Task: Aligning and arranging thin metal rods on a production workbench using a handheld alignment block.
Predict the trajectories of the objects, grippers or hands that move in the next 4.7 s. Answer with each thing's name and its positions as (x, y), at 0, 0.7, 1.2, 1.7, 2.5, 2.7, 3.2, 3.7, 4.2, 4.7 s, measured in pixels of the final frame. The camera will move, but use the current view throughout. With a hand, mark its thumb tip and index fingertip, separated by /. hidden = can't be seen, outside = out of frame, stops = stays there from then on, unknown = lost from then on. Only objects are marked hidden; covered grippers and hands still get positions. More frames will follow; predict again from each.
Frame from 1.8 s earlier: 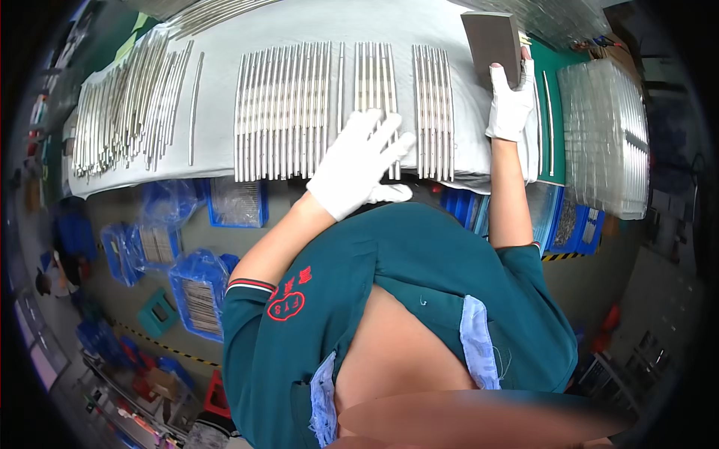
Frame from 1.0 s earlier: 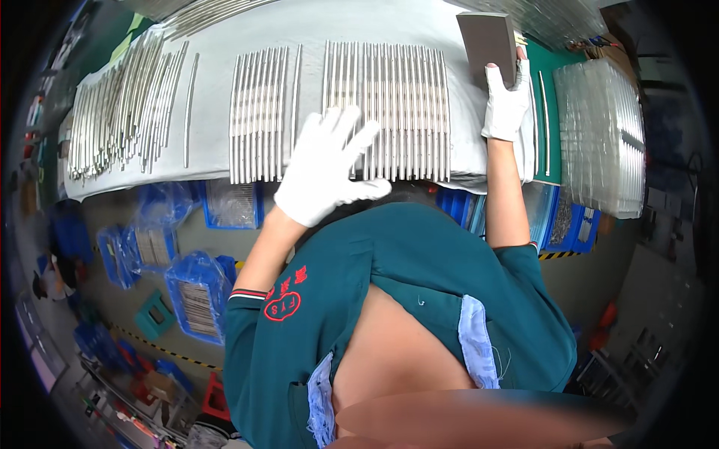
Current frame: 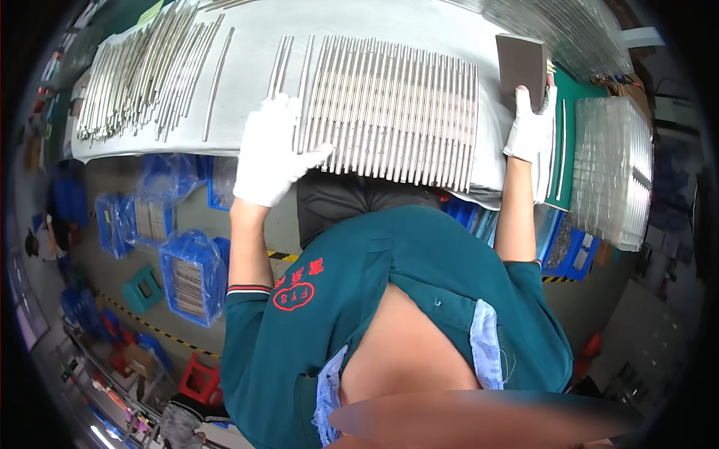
dark gray alignment block: (522, 70) (522, 70) (395, 69) (337, 77) (372, 78) (401, 86) (346, 77) (360, 82) (541, 53) (534, 58)
left hand: (324, 149)/(292, 100) (336, 174)/(324, 127) (326, 173)/(333, 137) (343, 182)/(339, 145) (351, 184)/(341, 145) (350, 185)/(340, 146) unknown
right hand: (517, 84)/(543, 74) (515, 83)/(544, 72) (412, 95)/(412, 49) (368, 98)/(345, 64) (400, 100)/(377, 61) (430, 111)/(416, 68) (379, 101)/(349, 65) (390, 105)/(362, 71) (527, 73)/(567, 66) (517, 70)/(555, 69)

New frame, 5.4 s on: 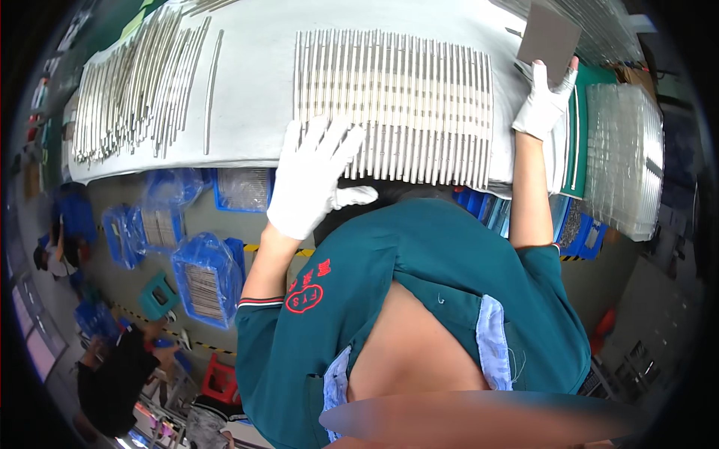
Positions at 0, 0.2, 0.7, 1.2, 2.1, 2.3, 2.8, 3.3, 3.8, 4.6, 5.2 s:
dark gray alignment block: (548, 42) (546, 42) (547, 42) (546, 42) (542, 39) (541, 39) (539, 39) (535, 44) (535, 47) (540, 34) (545, 39)
row of thin metal rods: (393, 106) (390, 104) (386, 103) (385, 103) (375, 103) (374, 103) (378, 104) (378, 104) (383, 104) (372, 92) (362, 96)
left hand: (371, 194)/(354, 130) (368, 195)/(351, 131) (356, 192)/(337, 129) (355, 194)/(334, 131) (385, 202)/(390, 143) (371, 198)/(375, 139) (394, 204)/(405, 149) (416, 200)/(436, 141) (392, 198)/(400, 138) (413, 188)/(434, 139) (446, 175)/(468, 148)
right hand: (532, 58)/(571, 57) (532, 57)/(569, 55) (536, 57)/(571, 56) (535, 56)/(569, 55) (530, 54)/(565, 51) (529, 54)/(563, 50) (528, 54)/(563, 51) (524, 54)/(560, 50) (528, 60)/(563, 46) (533, 49)/(561, 46) (530, 53)/(556, 45)

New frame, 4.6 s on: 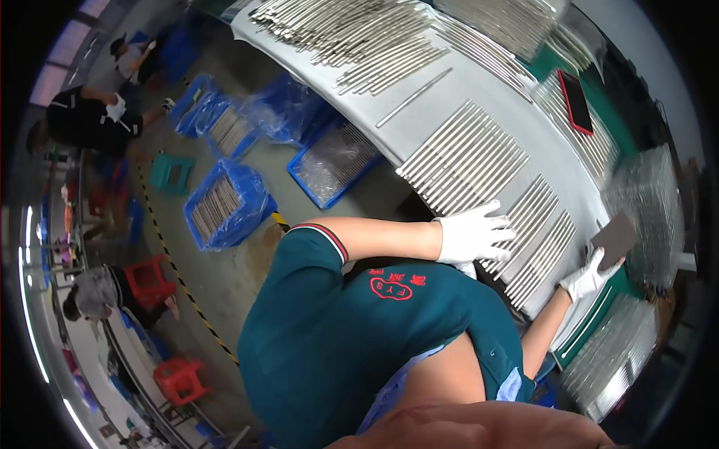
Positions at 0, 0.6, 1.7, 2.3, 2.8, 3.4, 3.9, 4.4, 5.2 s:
left hand: (468, 278)/(509, 257) (495, 286)/(522, 279) (475, 300)/(518, 286) (468, 290)/(508, 269) (486, 301)/(526, 287) (478, 293)/(513, 277) (479, 285)/(512, 264) (479, 271)/(511, 260) (487, 282)/(509, 262)

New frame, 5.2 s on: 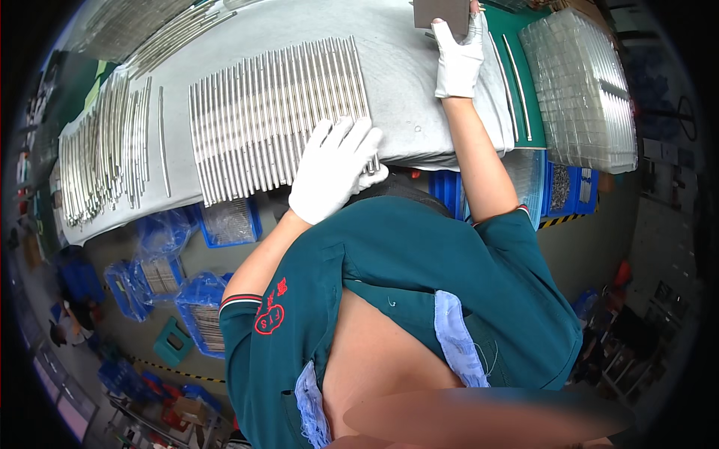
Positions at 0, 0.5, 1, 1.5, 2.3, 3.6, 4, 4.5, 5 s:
dark gray alignment block: (442, 12) (411, 19) (393, 88) (365, 93) (371, 101) (369, 95) (429, 15) (297, 27) (370, 9)
left hand: (377, 170)/(373, 134) (377, 176)/(380, 150) (378, 178)/(381, 154) (377, 179)/(378, 158) (382, 177)/(377, 161) (382, 179)/(382, 158) (383, 178)/(380, 148) (387, 183)/(382, 148) (370, 183)/(361, 142)
right hand: (439, 25)/(475, 0) (422, 46)/(440, 13) (407, 99)/(382, 73) (398, 103)/(375, 74) (402, 112)/(377, 84) (401, 103)/(375, 72) (430, 25)/outside (324, 37)/(333, 6) outside

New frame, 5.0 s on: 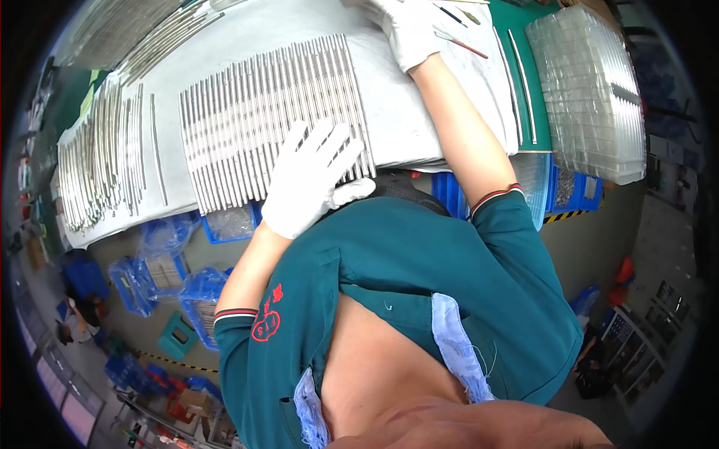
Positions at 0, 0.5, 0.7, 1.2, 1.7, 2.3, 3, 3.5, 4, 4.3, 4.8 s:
dark gray alignment block: (365, 3) (377, 3) (377, 6) (360, 5) (369, 2) outside (377, 1) outside outside stops
row of thin metal rods: (274, 121) (287, 117) (287, 118) (286, 119) (293, 119) (293, 117) (294, 118) (295, 117) (295, 116) (290, 117) (302, 116)
left hand: (366, 187)/(356, 146) (400, 187)/(406, 142) (384, 187)/(387, 144) (393, 186)/(401, 140) (352, 188)/(340, 131) (346, 192)/(327, 134) (317, 188)/(285, 136) (367, 192)/(349, 131) (330, 193)/(300, 137) (350, 192)/(329, 135) (333, 189)/(298, 134)
right hand: outside outside outside (366, 1)/outside outside outside outside outside stops

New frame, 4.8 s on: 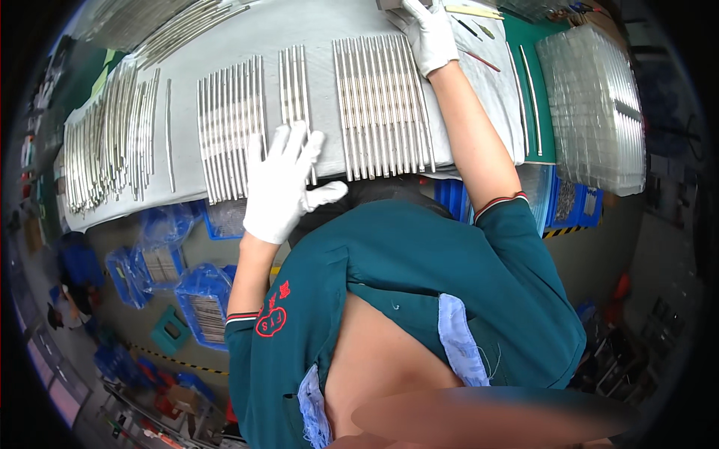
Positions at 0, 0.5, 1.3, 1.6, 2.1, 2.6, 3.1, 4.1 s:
dark gray alignment block: (401, 3) outside (399, 1) outside outside outside outside outside
row of thin metal rods: (317, 114) (309, 113) (317, 113) (316, 112) (300, 108) (312, 105) (327, 113) (322, 112)
left hand: (343, 188)/(312, 132) (335, 188)/(298, 136) (300, 178)/(261, 134) (337, 189)/(308, 134) (245, 166)/(218, 130) (295, 168)/(271, 117) (285, 172)/(247, 130) (278, 150)/(239, 119)
right hand: outside outside outside outside outside outside (401, 2)/outside outside

